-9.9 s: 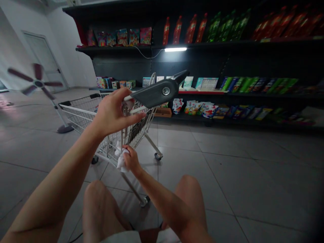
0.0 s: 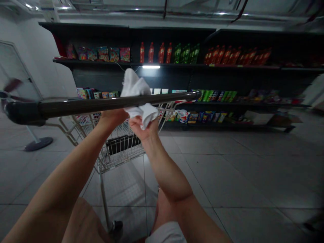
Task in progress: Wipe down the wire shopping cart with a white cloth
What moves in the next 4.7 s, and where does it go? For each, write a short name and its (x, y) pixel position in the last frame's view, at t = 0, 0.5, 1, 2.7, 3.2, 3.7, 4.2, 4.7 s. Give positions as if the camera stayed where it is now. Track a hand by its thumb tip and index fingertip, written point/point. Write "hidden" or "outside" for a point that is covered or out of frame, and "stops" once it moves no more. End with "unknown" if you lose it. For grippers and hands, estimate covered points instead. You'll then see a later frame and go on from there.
wire shopping cart: (120, 135) (123, 132) hidden (118, 135) (118, 136) (114, 138) (112, 137) (109, 140)
white cloth: (138, 96) (126, 93) (110, 88) (144, 154) (162, 128) (157, 138) (159, 115) (150, 121)

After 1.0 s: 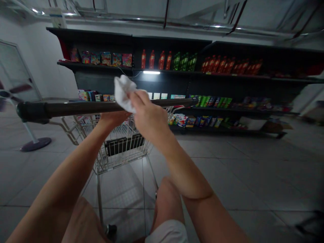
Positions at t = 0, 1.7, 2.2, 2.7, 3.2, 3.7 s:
wire shopping cart: hidden (125, 134) (124, 135) (120, 137) (120, 135) (118, 138)
white cloth: (125, 93) (145, 155) (163, 130) (159, 139) (162, 117) (154, 122)
right hand: (134, 109)/(125, 96) (146, 159)/(147, 156) (163, 137)/(161, 135) (160, 141)/(159, 136) (165, 116)/(163, 109) (153, 127)/(152, 116)

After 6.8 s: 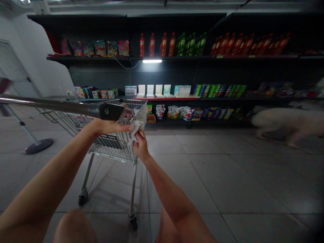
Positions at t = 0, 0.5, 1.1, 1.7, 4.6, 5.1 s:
wire shopping cart: (111, 135) (113, 132) (116, 131) (121, 128) (139, 111) (144, 106)
white cloth: (136, 130) (135, 133) (130, 113) (130, 115) (144, 101) (147, 96)
left hand: (132, 127)/(130, 117) (131, 117)/(127, 116) (124, 116)/(125, 112) (119, 112)/(120, 112) unknown
right hand: (135, 138)/(130, 131) (133, 142)/(129, 134) (133, 119)/(129, 109) (135, 115)/(130, 111) (145, 99)/(144, 98) (149, 96)/(149, 96)

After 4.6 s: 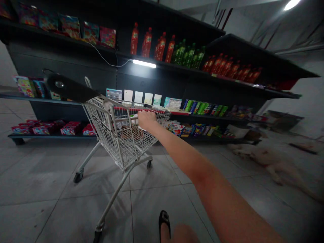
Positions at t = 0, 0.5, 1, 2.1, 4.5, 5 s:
wire shopping cart: (127, 134) (135, 123) (143, 127) (136, 120) (140, 117) (140, 117)
white cloth: (138, 122) (143, 112) hidden (144, 109) (147, 112) (147, 110)
right hand: (141, 117)/(139, 115) (149, 113)/(147, 112) (143, 112)/(143, 112) (144, 112)/(143, 109) (149, 114)/(147, 110) (149, 113)/(147, 109)

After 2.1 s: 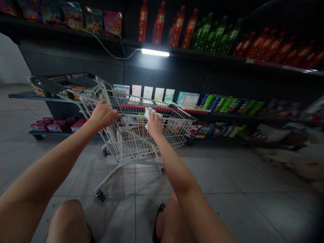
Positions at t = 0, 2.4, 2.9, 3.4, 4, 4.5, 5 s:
wire shopping cart: (139, 132) (144, 128) (144, 128) (144, 128) (142, 122) stops
white cloth: (150, 115) (154, 119) (154, 117) (156, 115) (138, 136) (132, 150) (118, 140)
right hand: (150, 120)/(150, 115) (156, 122)/(155, 116) (157, 120)/(155, 115) (157, 121)/(155, 114) (137, 141)/(136, 139) (131, 154)/(129, 151) (115, 147)/(112, 142)

